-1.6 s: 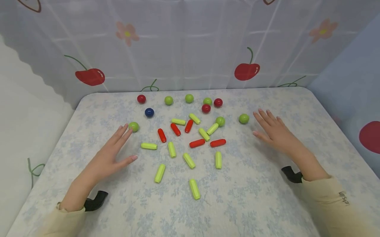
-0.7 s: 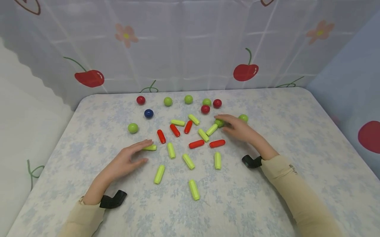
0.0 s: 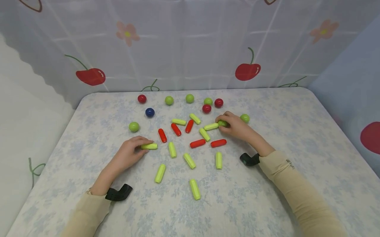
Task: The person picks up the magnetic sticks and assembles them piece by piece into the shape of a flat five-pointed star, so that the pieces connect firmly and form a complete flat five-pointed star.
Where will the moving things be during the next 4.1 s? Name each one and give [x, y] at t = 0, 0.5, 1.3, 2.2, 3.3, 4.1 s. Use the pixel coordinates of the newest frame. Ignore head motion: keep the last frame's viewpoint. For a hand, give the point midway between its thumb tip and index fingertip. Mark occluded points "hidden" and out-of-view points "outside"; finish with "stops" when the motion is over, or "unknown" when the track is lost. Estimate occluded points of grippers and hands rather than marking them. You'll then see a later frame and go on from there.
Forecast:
lime magnetic stick: [150, 146] [150, 146] [176, 147] [187, 153] [189, 148] [191, 150]
green magnetic ball: [223, 122] [227, 122] [207, 146] [201, 156] [203, 152] [205, 154]
green magnetic ball: [134, 127] [134, 127] [134, 127] [134, 127] [155, 134] [178, 145]
left hand: [152, 147] [152, 146] [178, 149] [190, 154] [159, 134] [183, 146]
right hand: [220, 126] [222, 124] [205, 147] [197, 157] [199, 153] [198, 154]

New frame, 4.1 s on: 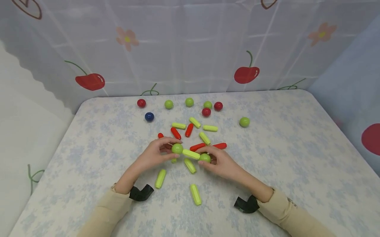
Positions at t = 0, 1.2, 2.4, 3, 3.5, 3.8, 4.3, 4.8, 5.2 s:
lime magnetic stick: [191, 155] [204, 156] [208, 170] [212, 178] [213, 178] [213, 178] [213, 178] [213, 178] [214, 184]
green magnetic ball: [205, 159] [215, 171] [214, 183] [217, 194] [218, 194] [218, 194] [218, 194] [218, 193] [217, 203]
green magnetic ball: [178, 149] [194, 146] [201, 154] [207, 162] [207, 162] [207, 161] [208, 161] [208, 161] [210, 166]
lime magnetic stick: [189, 165] [189, 167] [186, 154] [192, 159] [192, 159] [192, 159] [193, 158] [193, 159] [196, 163]
blue magnetic ball: [150, 117] [150, 117] [150, 117] [150, 117] [150, 117] [149, 117] [167, 146] [179, 157] [183, 159]
left hand: [182, 150] [192, 168] [190, 156] [183, 149] [152, 116] [155, 117] [172, 146] [183, 157] [187, 160]

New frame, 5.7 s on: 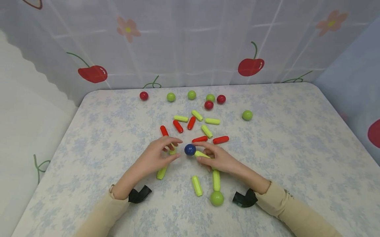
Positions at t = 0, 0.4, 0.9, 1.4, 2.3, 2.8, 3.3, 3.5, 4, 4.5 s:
lime magnetic stick: [216, 180] [218, 180] [219, 180] [220, 183] [222, 191] stops
green magnetic ball: [217, 198] [217, 198] [218, 198] [218, 201] [215, 209] [216, 209] [216, 209] [215, 209] [213, 207] [212, 209]
green magnetic ball: [215, 163] [218, 166] [219, 166] [220, 169] [227, 177] stops
lime magnetic stick: [202, 156] [205, 155] [207, 153] [207, 155] [220, 167] stops
blue magnetic ball: [190, 149] [194, 148] [197, 147] [198, 149] [209, 151] [209, 150] [210, 151] [210, 151] stops
lime magnetic stick: [162, 171] [162, 168] [183, 158] [186, 157] [195, 156] [195, 156] [196, 156] [195, 156] [196, 154] [198, 154]
green magnetic ball: [171, 97] [171, 97] [171, 97] [171, 97] [171, 97] [172, 98] [172, 108] [174, 133] [181, 157] [184, 156]
left hand: [183, 151] [168, 167] [187, 159] [192, 158] [170, 95] [175, 100] [178, 109] [180, 134] [188, 159] [190, 156]

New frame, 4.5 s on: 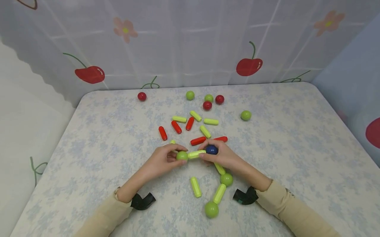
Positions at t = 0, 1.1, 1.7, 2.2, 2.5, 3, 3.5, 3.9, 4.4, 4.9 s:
lime magnetic stick: [220, 194] [216, 199] [217, 199] [217, 199] [217, 200] [216, 202] [217, 205] [218, 207] [211, 198] [201, 194]
green magnetic ball: [211, 210] [204, 211] [204, 211] [204, 211] [205, 213] [203, 214] [203, 216] [204, 218] [194, 199] [186, 189]
green magnetic ball: [226, 179] [228, 187] [228, 187] [228, 188] [229, 189] [227, 190] [230, 195] [230, 196] [227, 197] [217, 200]
lime magnetic stick: [220, 168] [223, 171] [223, 171] [223, 172] [223, 173] [222, 175] [225, 178] [225, 179] [224, 180] [218, 182]
blue magnetic ball: [211, 150] [217, 152] [217, 152] [217, 152] [216, 153] [217, 155] [221, 162] [220, 164] stops
lime magnetic stick: [197, 155] [204, 151] [204, 151] [205, 151] [204, 153] [205, 152] [206, 150] [208, 154] stops
green magnetic ball: [182, 157] [190, 148] [190, 148] [190, 148] [190, 150] [191, 147] [197, 145] [196, 147] [197, 145] [198, 144]
lime magnetic stick: [196, 187] [195, 187] [185, 171] [184, 166] [185, 164] [184, 159] [188, 155] [187, 159] [187, 156] [187, 154]
left hand: [189, 157] [200, 180] [191, 168] [187, 164] [188, 161] [188, 156] [191, 152] [207, 204] [200, 203] [192, 192]
right hand: [200, 153] [202, 153] [202, 153] [201, 153] [201, 154] [201, 152] [196, 147] [195, 148] [196, 147] [197, 145]

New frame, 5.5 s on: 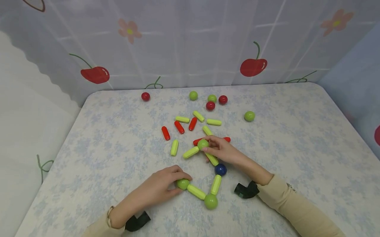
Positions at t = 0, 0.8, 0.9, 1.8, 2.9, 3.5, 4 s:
green magnetic ball: [211, 201] [210, 202] [210, 202] [210, 202] [205, 213] [204, 211] [202, 207]
lime magnetic stick: [216, 185] [216, 186] [216, 186] [216, 186] [216, 198] [215, 197] [214, 195]
blue magnetic ball: [220, 170] [221, 171] [221, 171] [221, 171] [226, 186] [226, 185] [224, 183]
lime magnetic stick: [212, 159] [212, 159] [211, 159] [212, 159] [221, 171] [221, 170] [221, 168]
green magnetic ball: [203, 145] [203, 147] [203, 147] [204, 146] [215, 153] [216, 152] [218, 150]
lime magnetic stick: [191, 153] [191, 154] [191, 154] [192, 153] [202, 154] [203, 152] [204, 149]
red magnetic ball: [211, 105] [211, 105] [210, 106] [176, 156] [187, 154] [188, 152] [190, 146]
lime magnetic stick: [175, 147] [175, 147] [175, 147] [175, 147] [175, 147] [175, 147] [185, 159]
left hand: [189, 186] [208, 101] [212, 103] [183, 157] [187, 152] [182, 147] [188, 155]
right hand: [203, 145] [204, 147] [204, 147] [203, 145] [201, 156] [202, 154] [205, 150]

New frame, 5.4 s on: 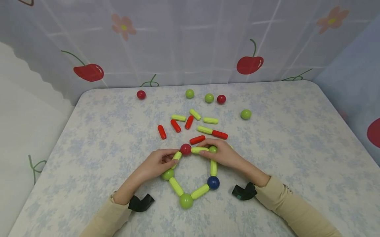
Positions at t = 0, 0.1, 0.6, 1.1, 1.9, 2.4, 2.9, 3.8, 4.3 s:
lime magnetic stick: [176, 186] [176, 186] [175, 186] [175, 185] [169, 185] [165, 185] stops
green magnetic ball: [167, 174] [168, 174] [167, 173] [167, 172] [163, 172] [161, 169] stops
green magnetic ball: [186, 201] [185, 201] [185, 200] [185, 200] [178, 200] [170, 199] stops
lime magnetic stick: [200, 192] [200, 192] [199, 191] [199, 190] [193, 193] [186, 195] stops
blue magnetic ball: [213, 182] [212, 182] [211, 182] [211, 182] [207, 185] [202, 190] [202, 191] [200, 194] [200, 194]
lime magnetic stick: [214, 167] [213, 167] [212, 168] [212, 167] [209, 170] [204, 175] stops
green magnetic ball: [213, 150] [213, 150] [211, 152] [211, 151] [208, 155] [204, 161] stops
lime magnetic stick: [200, 150] [200, 150] [199, 151] [198, 150] [197, 152] [192, 154] stops
left hand: [180, 157] [180, 157] [177, 160] [174, 167] [177, 159] [176, 156] [173, 157] [163, 169] [161, 169]
right hand: [199, 151] [199, 151] [199, 152] [198, 151] [196, 154] [192, 158] [197, 157] [205, 162] [206, 161]

